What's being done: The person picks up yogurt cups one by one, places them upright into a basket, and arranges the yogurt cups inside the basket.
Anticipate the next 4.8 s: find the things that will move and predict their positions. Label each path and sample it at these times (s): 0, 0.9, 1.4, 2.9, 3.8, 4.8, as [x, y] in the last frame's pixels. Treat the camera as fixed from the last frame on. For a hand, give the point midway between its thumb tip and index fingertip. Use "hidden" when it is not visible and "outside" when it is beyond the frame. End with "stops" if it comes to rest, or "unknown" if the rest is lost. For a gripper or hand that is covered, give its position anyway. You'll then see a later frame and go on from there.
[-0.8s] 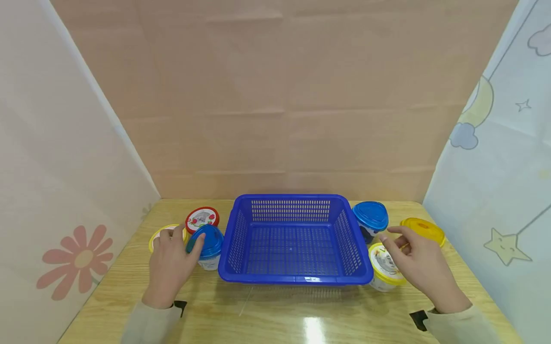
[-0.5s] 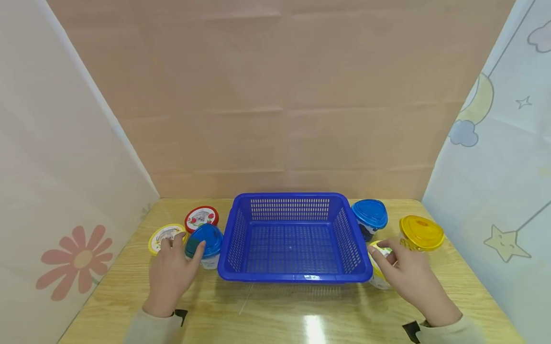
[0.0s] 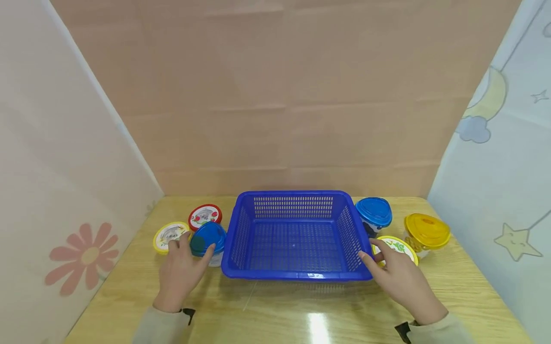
yogurt cup with blue lid: [210, 243] [210, 242] [210, 241] [205, 235] [202, 222] [226, 201]
left hand: [201, 243] [207, 243] [208, 242] [201, 236] [198, 221] [222, 202]

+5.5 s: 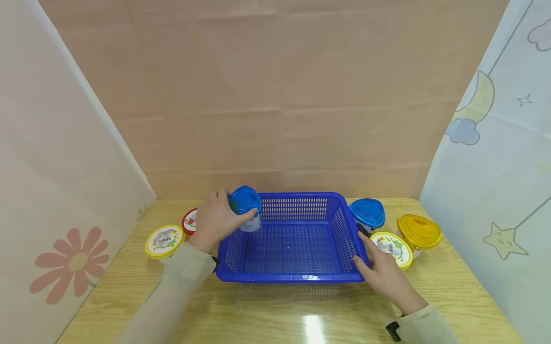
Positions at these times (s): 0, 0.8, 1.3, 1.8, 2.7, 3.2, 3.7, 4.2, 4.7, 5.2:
yogurt cup with blue lid: [246, 207] [260, 215] [259, 216] [257, 216] [255, 216] stops
left hand: [244, 207] [259, 211] [260, 214] [258, 213] [255, 212] [255, 212] [246, 204] [235, 205] [205, 222] [168, 236]

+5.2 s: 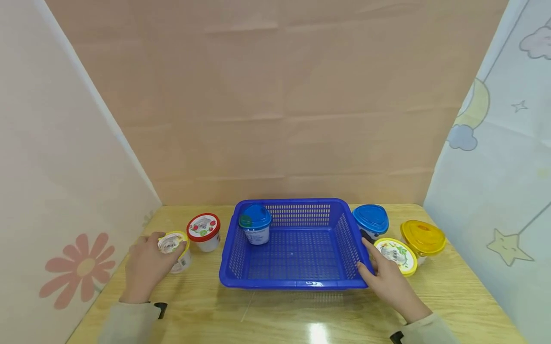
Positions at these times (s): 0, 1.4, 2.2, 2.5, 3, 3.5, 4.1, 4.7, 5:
yogurt cup with yellow-rimmed white lid: [174, 251] [173, 251] [171, 252] [170, 251] [172, 246] [179, 235] [198, 225] [222, 221] [235, 223]
left hand: [174, 243] [167, 251] [165, 251] [163, 251] [167, 246] [175, 233] [194, 223] [219, 220] [233, 222]

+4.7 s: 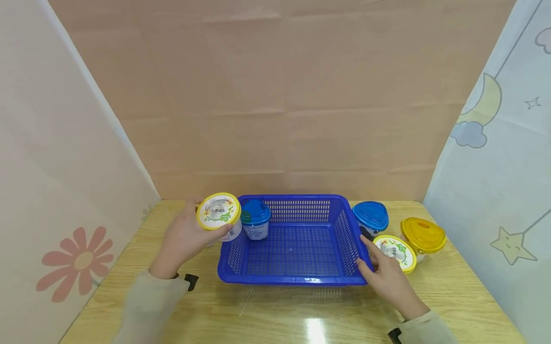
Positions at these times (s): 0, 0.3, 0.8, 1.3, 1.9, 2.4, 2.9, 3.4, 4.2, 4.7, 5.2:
yogurt cup with yellow-rimmed white lid: [220, 216] [234, 218] [247, 226] [253, 233] [254, 240] [257, 246] stops
left hand: [218, 215] [232, 218] [246, 222] [254, 231] [255, 240] [254, 243] [252, 250] [254, 249] [254, 247] [255, 248] [242, 228]

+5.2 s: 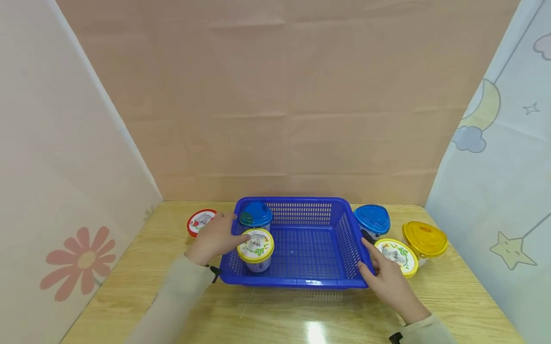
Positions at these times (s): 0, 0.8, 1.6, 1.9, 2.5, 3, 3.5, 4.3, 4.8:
left hand: [244, 230] [203, 219] [204, 224] [205, 224] [205, 224] [204, 224] [205, 224] [205, 222] [207, 219]

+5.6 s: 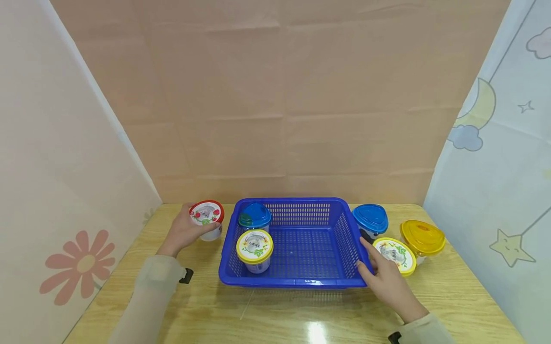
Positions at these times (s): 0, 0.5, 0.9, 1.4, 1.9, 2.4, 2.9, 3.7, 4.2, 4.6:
yogurt cup with red-rimmed white lid: [208, 220] [208, 214] [212, 208] [218, 199] [236, 193] [258, 190] [273, 195] [285, 205] [291, 209] [293, 215]
left hand: [209, 216] [208, 211] [213, 205] [221, 196] [239, 191] [261, 186] [277, 193] [288, 202] [296, 207] [298, 211]

